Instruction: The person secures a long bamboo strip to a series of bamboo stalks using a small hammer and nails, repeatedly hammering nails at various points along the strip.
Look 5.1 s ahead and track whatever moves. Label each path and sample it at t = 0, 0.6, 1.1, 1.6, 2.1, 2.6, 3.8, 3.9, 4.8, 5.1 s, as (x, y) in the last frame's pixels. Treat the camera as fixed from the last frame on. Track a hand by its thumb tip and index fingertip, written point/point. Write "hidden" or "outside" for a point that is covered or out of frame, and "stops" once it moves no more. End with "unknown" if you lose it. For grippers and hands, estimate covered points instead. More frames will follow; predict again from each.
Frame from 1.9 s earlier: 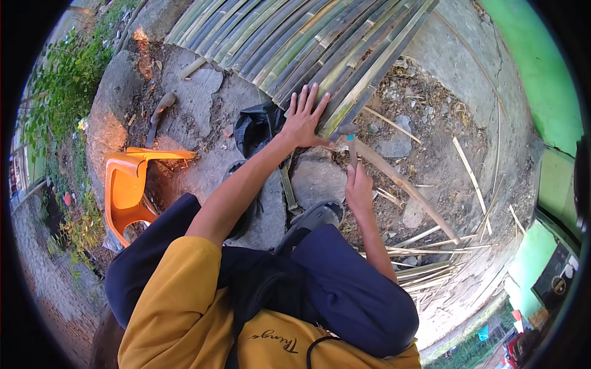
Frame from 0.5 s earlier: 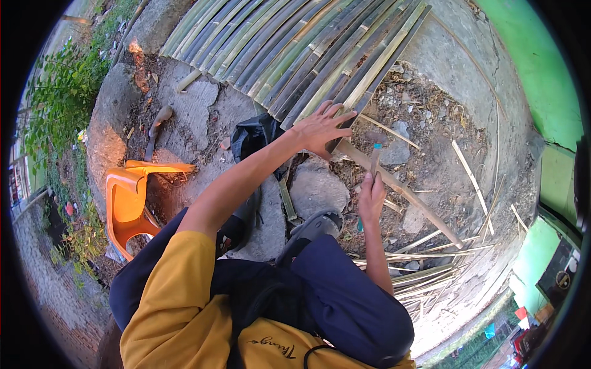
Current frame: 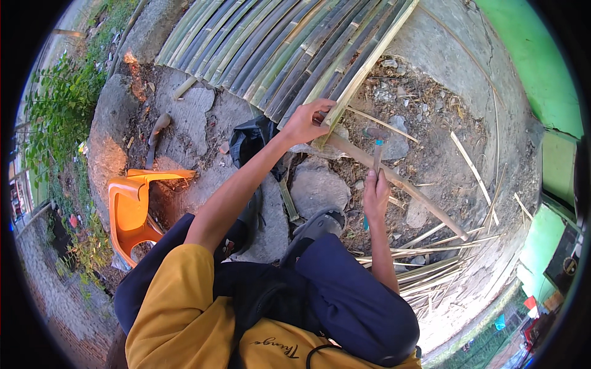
small hammer with teal handle: (375, 168) (371, 174) (371, 177) (369, 177) (370, 180) (375, 176) (386, 171) (389, 174) hidden hidden
long dark bamboo strip with pale underside: (371, 60) (372, 61) (375, 76) (382, 81) (387, 80) (384, 79) (404, 72) (407, 72) outside (196, 180)
left hand: (327, 125)/(335, 99) (333, 136)/(340, 109) (334, 153)/(329, 140) (334, 159)/(331, 141) (340, 165)/(332, 162) (335, 148)/(339, 156) (354, 167)/(363, 160) (355, 159)/(367, 148) (472, 194)/(470, 177) (409, 172)/(395, 162)
right hand: (372, 168)/(369, 172) (367, 174)/(365, 176) (368, 182)/(368, 181) (365, 181)/(364, 183) (368, 180)/(362, 182) (371, 175)/(365, 171) (364, 167)/(378, 163) (370, 171)/(383, 165) (411, 164)/(426, 152) (442, 134)/(443, 129)

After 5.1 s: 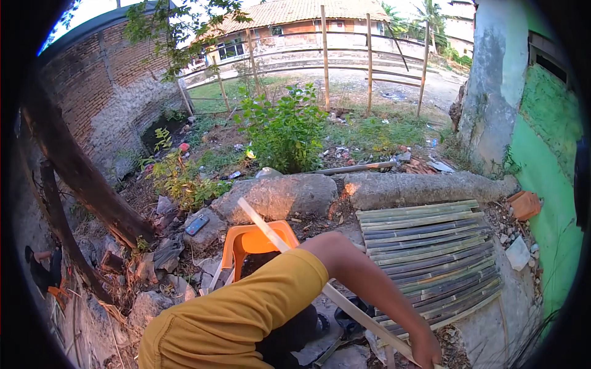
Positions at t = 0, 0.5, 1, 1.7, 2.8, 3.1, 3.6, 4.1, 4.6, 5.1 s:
small hammer with teal handle: hidden (411, 359) (405, 367) outside outside outside outside outside outside outside
long dark bamboo strip with pale underside: (328, 290) (323, 331) (323, 334) (319, 339) (319, 340) (319, 341) (320, 341) (318, 340) (318, 340) (331, 342)
left hand: outside/(418, 367) (369, 350)/(359, 350) (369, 344)/(355, 348) (355, 346)/(342, 348) unknown
right hand: (453, 362)/(455, 362) (406, 355)/(407, 358) (407, 360)/(403, 360) outside/(387, 367) outside/(386, 365) outside/(382, 365) outside/(384, 367) (393, 368)/(390, 364) (386, 368)/(384, 366) outside

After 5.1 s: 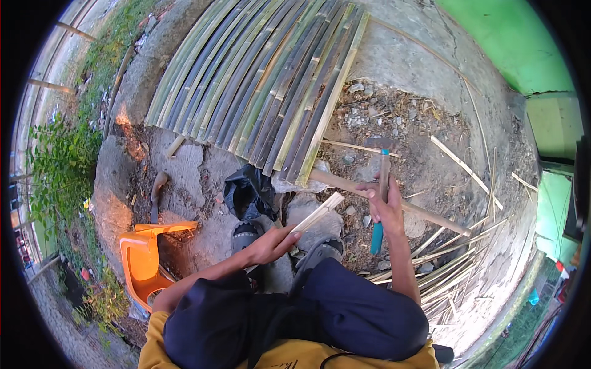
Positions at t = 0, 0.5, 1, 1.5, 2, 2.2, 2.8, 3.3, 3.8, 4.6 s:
small hammer with teal handle: (383, 189) (356, 177) (414, 175) (436, 199) (417, 215) (408, 221) (388, 221) (347, 203) (346, 197) (358, 152)
long dark bamboo strip with pale underside: (268, 252) (237, 268) (264, 304) hidden (374, 69) (376, 73) (339, 110) (341, 111) (346, 107) (343, 107)
left hand: (299, 231)/(299, 237) (275, 227)/(271, 253) (263, 293)/(296, 283) unknown
right hand: (374, 184)/(380, 174) (328, 201)/(341, 160) (395, 179)/(407, 146) (433, 185)/(440, 170) (408, 208)/(415, 198) (399, 215)/(406, 206) (379, 214)/(383, 205) (328, 199)/(344, 189) (328, 192)/(340, 185) (336, 145)/(351, 137)

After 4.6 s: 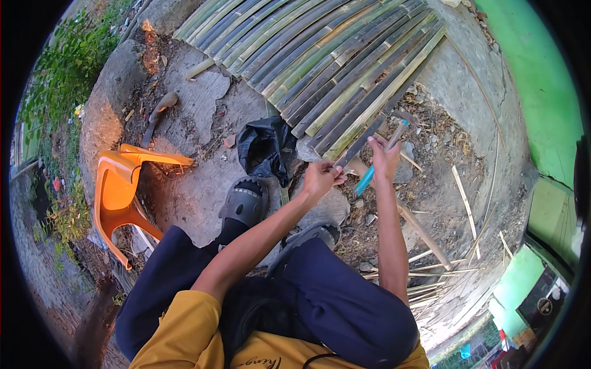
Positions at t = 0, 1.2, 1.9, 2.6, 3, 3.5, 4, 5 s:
small hammer with teal handle: (387, 149) (386, 170) (384, 153) (384, 142) (384, 168) (382, 176) (380, 181) (358, 189)
long dark bamboo strip with pale underside: (392, 101) (413, 106) (405, 95) (395, 90) stops
left hand: (340, 163)/(341, 164) (337, 190)/(336, 190) (341, 171)/(342, 173) (341, 163)/(341, 165) (340, 162)/(339, 164) (336, 160)/(326, 162) stops
right hand: (370, 133)/(385, 133) (371, 153)/(385, 155) (371, 136)/(381, 137) (370, 126)/(381, 128) (364, 158)/(377, 156) (363, 169)/(377, 165) (362, 174)/(376, 170) (353, 192)/(358, 182)

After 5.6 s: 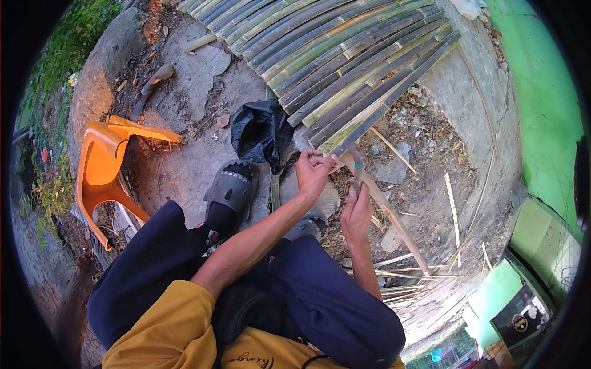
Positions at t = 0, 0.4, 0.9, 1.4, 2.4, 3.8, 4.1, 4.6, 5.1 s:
small hammer with teal handle: (357, 186) (357, 185) (356, 183) (352, 183) (371, 170) (388, 141) (382, 142) (386, 137) (386, 152)
long dark bamboo strip with pale underside: (399, 91) (399, 91) (396, 92) (394, 93) (396, 87) (426, 88) (412, 92) stops
right hand: (351, 188)/(356, 178) (352, 188)/(357, 177) (351, 187)/(353, 177) (348, 186)/(351, 178) (365, 169)/(372, 168) (377, 120)/(389, 126) (373, 120)/(386, 126) (373, 115)/(385, 121) (378, 133)/(383, 141)

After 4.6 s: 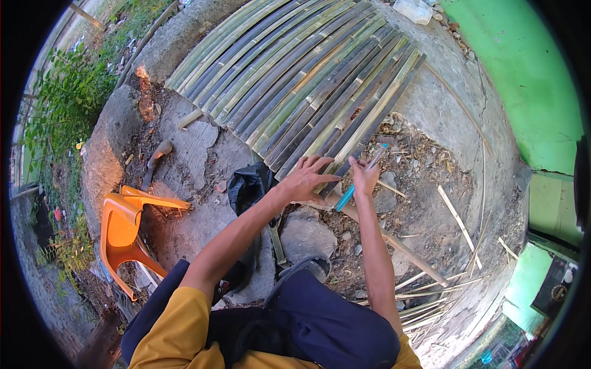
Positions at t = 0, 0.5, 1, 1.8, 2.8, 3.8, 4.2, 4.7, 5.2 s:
small hammer with teal handle: (367, 171) (369, 184) (376, 217) (379, 218) (349, 207) stops
right hand: (349, 154)/(363, 156) (357, 170)/(365, 175) (358, 214)/(370, 210) (361, 217)/(372, 213) (330, 200)/(343, 195) stops

